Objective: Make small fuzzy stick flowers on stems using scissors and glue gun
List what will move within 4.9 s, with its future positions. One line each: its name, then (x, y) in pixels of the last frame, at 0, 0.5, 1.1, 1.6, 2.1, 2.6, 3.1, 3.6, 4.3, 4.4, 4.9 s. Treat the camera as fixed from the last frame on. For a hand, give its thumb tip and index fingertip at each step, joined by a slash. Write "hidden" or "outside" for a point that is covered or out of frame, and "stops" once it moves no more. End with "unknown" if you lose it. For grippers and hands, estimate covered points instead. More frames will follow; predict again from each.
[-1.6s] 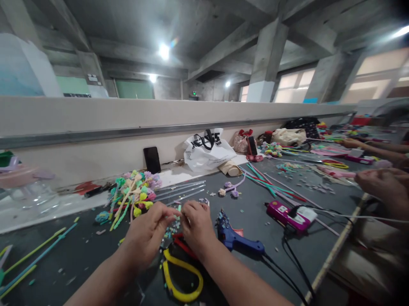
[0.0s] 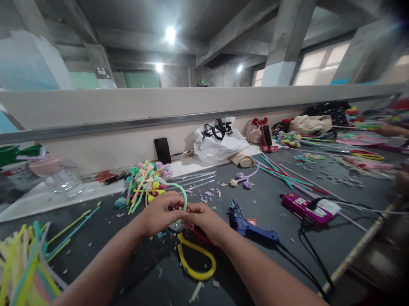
mint green fuzzy stick: (183, 193) (180, 193) (165, 178) (165, 185) (172, 187) (166, 188) (165, 193) (167, 191) (172, 191) stops
left hand: (185, 212)/(183, 217) (185, 206)/(177, 211) (176, 198)/(180, 198) (181, 208)/(183, 213) (183, 211)/(184, 216) (182, 207)/(184, 211) (183, 207)/(184, 213) (184, 207)/(186, 209) (181, 210)/(183, 216) (182, 209)/(186, 212) (183, 213)/(184, 219)
right hand: (181, 216)/(186, 224) (184, 226)/(187, 233) (190, 206)/(190, 212) (190, 209)/(191, 215) (186, 212)/(191, 219) (184, 209)/(184, 207) (184, 211)/(184, 209) (188, 206)/(188, 207) (185, 212)/(189, 214) (187, 208)/(184, 212) (188, 217)/(189, 225)

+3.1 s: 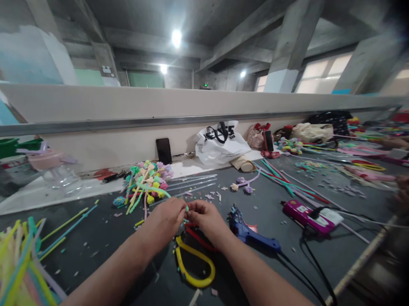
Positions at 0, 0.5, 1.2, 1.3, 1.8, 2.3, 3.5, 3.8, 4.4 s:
mint green fuzzy stick: (166, 194) (167, 192) (173, 193) (174, 191) (175, 193) (187, 200) (165, 194) (166, 191) (163, 195)
left hand: (183, 210)/(184, 216) (184, 210)/(186, 212) (181, 212)/(183, 219) (182, 212)/(186, 215) (183, 216)/(184, 222) (182, 222)/(182, 232) (178, 217)/(180, 221) (179, 220)/(182, 223) (179, 218)/(183, 216)
right hand: (184, 213)/(184, 212) (188, 209)/(189, 210) (185, 215)/(189, 217) (188, 211)/(184, 215) (188, 221)/(189, 228) (192, 229)/(197, 232) (184, 216)/(192, 224) (189, 221)/(191, 226) (186, 213)/(185, 220)

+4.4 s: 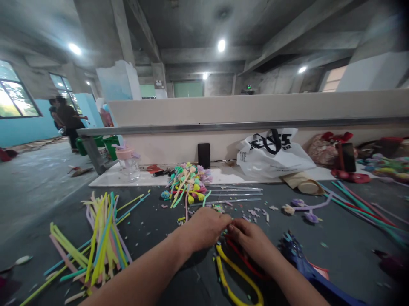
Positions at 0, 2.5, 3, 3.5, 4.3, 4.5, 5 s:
mint green fuzzy stick: (205, 201) (190, 227) (186, 229) (184, 227) stops
left hand: (221, 229)/(225, 229) (210, 253)/(210, 257) (213, 259)/(212, 255) (207, 258)/(205, 261) (202, 256)/(207, 263) (202, 256)/(206, 262) (206, 254)/(206, 259)

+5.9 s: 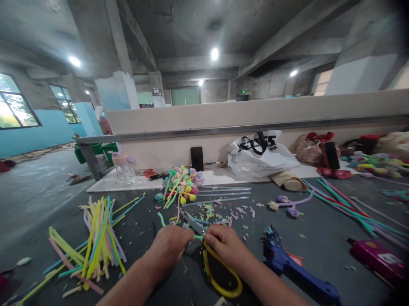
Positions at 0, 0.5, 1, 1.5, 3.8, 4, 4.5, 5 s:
mint green fuzzy stick: (164, 224) (162, 233) (130, 233) stops
red and yellow handled scissors: (209, 246) (209, 246) (213, 247) (213, 243) (209, 218) stops
green and teal fuzzy flower bunch: hidden hidden hidden hidden (170, 167) (175, 181) (183, 218) (179, 216)
left hand: (190, 243)/(189, 246) (158, 227)/(162, 233) (152, 205)/(159, 203) (172, 183)/(173, 183) (170, 167)/(172, 167) (175, 189)/(176, 184) (183, 230)/(186, 227) (176, 232)/(181, 224)
right hand: (206, 235)/(212, 247) (216, 233)/(219, 237) (222, 266)/(211, 234) (225, 259)/(213, 230) (201, 225)/(197, 213) (201, 224)/(198, 218) (200, 215)/(196, 217) (198, 218)/(198, 211)

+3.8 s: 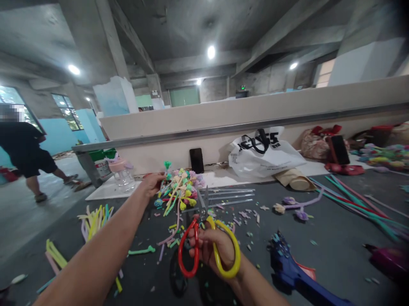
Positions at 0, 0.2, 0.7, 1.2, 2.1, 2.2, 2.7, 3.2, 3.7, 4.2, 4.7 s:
red and yellow handled scissors: (206, 229) (207, 228) (206, 228) (206, 228) (208, 227) (211, 224) (211, 226) (213, 235) (209, 248) stops
green and teal fuzzy flower bunch: (167, 173) (171, 188) (180, 229) (176, 227) (182, 231) (182, 231) (186, 240) (171, 216) (188, 234) (195, 239) (196, 241)
left hand: (167, 172)/(170, 172) (172, 197)/(173, 191) (180, 244)/(183, 240) (173, 245)/(178, 235) (188, 242)/(190, 238) (187, 240)/(189, 235) (181, 248)/(193, 238) (173, 224)/(176, 220) (180, 236)/(179, 236) (179, 242)/(185, 237) (186, 261)/(189, 252)
right hand: (199, 237)/(195, 223) (199, 235)/(196, 228) (197, 226)/(194, 228) (196, 229)/(197, 219) (198, 233)/(198, 216) (200, 229)/(204, 209) (201, 232)/(201, 212) (220, 247)/(205, 223) (193, 235)/(191, 229) (194, 242)/(195, 226) (193, 241)/(196, 236)

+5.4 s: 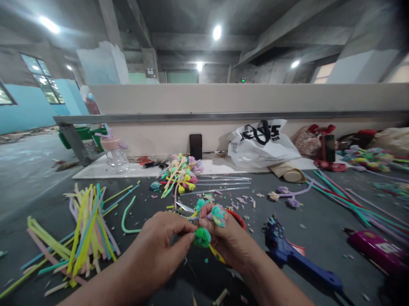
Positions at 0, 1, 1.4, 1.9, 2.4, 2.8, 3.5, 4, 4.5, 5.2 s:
green and teal fuzzy flower bunch: (204, 224) (202, 227) (203, 226) (202, 228) (201, 228) (205, 224) (201, 223) (182, 207) (189, 216) (192, 221)
left hand: (193, 236)/(199, 237) (191, 241)/(196, 244) (192, 245)/(196, 251) (189, 243)/(194, 245) (189, 245)/(190, 254) (190, 229)/(196, 219) (195, 234)/(199, 225) (186, 203)/(189, 203) (195, 223)/(195, 216) (186, 226)/(196, 225)
right hand: (203, 222)/(204, 217) (199, 228)/(202, 222) (199, 228)/(201, 223) (199, 229)/(200, 225) (196, 229)/(198, 224) (204, 222)/(204, 218) (197, 224)/(199, 228) (205, 210)/(200, 219) (209, 217)/(202, 217) (203, 221)/(196, 222)

